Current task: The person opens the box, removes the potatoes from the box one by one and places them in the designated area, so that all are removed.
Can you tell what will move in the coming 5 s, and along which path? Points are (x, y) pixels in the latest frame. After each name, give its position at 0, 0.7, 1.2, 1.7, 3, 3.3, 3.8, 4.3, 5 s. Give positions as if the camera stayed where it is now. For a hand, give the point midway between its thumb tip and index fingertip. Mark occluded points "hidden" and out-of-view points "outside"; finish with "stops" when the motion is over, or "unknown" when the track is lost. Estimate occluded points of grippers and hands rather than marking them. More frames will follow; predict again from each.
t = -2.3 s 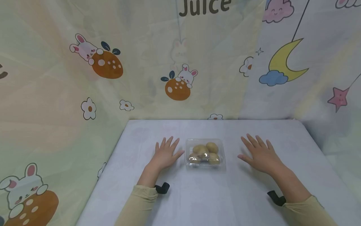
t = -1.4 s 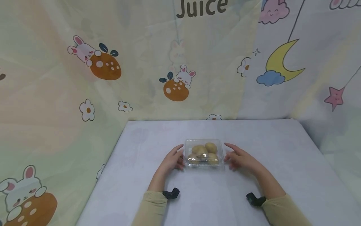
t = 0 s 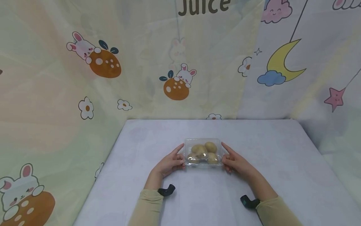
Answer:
left hand: (185, 154) (185, 152) (185, 149) (185, 149) (185, 149) (185, 149) (185, 148) (183, 145) (183, 145)
right hand: (223, 152) (223, 153) (223, 152) (224, 153) (223, 153) (224, 151) (223, 153) (222, 147) (222, 136)

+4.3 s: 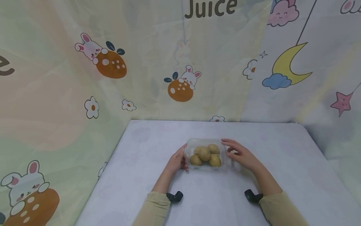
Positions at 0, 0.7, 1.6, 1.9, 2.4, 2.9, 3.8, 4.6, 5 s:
right hand: (226, 150) (226, 138) (226, 125) (225, 125) (224, 127) (222, 132) (217, 132) (207, 149) (205, 151)

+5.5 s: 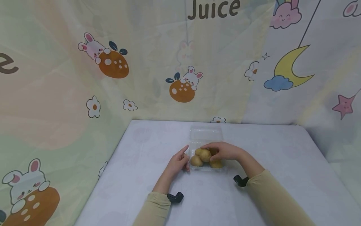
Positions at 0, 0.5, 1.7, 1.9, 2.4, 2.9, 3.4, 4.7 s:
small yellow potato: (205, 155) (205, 156) (226, 149) (229, 149) (234, 152) stops
right hand: (206, 155) (206, 156) (227, 149) (231, 149) (236, 152) (236, 153) (237, 153) (227, 146)

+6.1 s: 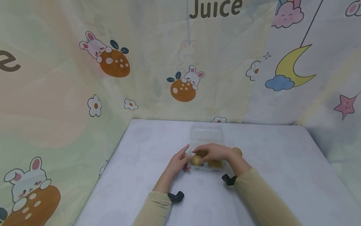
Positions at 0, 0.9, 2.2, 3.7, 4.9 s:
small yellow potato: (197, 160) (197, 160) (214, 149) (251, 151) (248, 151)
right hand: (198, 159) (197, 162) (213, 148) (252, 150) (250, 150)

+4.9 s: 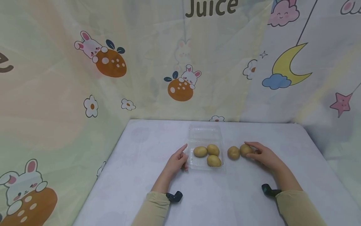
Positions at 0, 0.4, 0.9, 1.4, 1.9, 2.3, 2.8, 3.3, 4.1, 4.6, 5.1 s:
small yellow potato: (214, 161) (214, 161) (214, 161) (214, 161) (214, 161) (214, 161) (213, 162) (213, 162) (214, 157) (219, 154) (227, 154)
right hand: (248, 149) (249, 148) (241, 145) (225, 147) (217, 157) (214, 159) (215, 162) (214, 163) (217, 158) (221, 155) (229, 156)

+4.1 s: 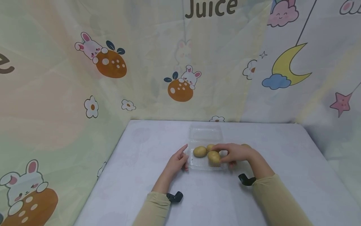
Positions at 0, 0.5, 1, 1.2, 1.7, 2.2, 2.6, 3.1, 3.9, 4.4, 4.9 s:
small yellow potato: (214, 158) (220, 154) (227, 154) (232, 157) (238, 164) (239, 165) (239, 164) (239, 165) (239, 166) (239, 166) hidden
right hand: (217, 159) (221, 155) (230, 156) (234, 158) (241, 165) (242, 167) (242, 166) (242, 166) (238, 156) (215, 149) (201, 150)

